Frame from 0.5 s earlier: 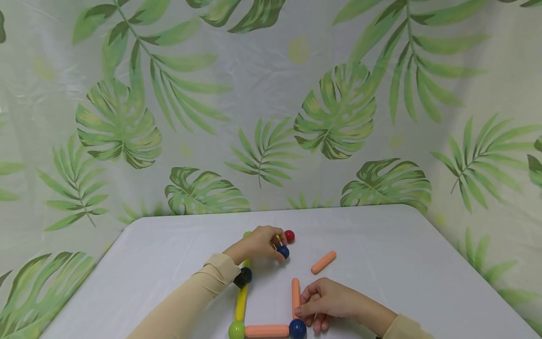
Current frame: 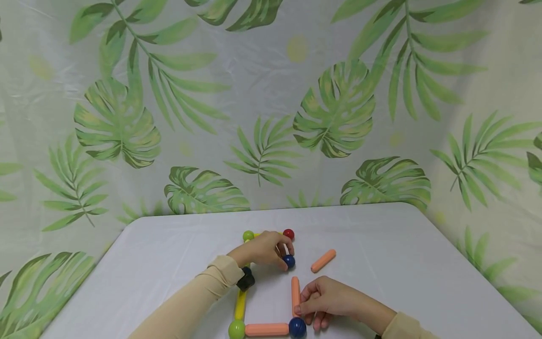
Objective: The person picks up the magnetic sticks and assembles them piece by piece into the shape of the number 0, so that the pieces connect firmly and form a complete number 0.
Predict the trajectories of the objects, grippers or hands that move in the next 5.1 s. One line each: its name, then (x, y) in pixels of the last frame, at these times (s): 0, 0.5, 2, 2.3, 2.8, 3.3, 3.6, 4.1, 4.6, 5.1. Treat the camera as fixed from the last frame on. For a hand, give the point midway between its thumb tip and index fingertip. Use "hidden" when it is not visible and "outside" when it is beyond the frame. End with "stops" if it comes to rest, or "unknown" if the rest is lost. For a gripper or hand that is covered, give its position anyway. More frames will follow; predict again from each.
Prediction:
salmon-orange magnetic stick: (324, 261) (324, 261) (324, 261) (324, 261) (323, 261) (322, 263) (322, 259) (312, 242) (297, 242) (292, 248)
left hand: (292, 261) (296, 267) (287, 248) (278, 235) (272, 233) stops
right hand: (300, 306) (300, 305) (315, 277) (324, 260) (327, 258) (327, 262) (329, 262) (315, 244) (301, 244) (295, 251)

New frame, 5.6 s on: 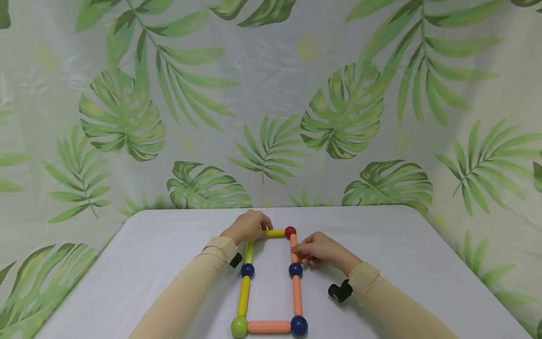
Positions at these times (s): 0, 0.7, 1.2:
left hand: (273, 233) (271, 230) (251, 262)
right hand: (297, 251) (299, 251) (302, 262)

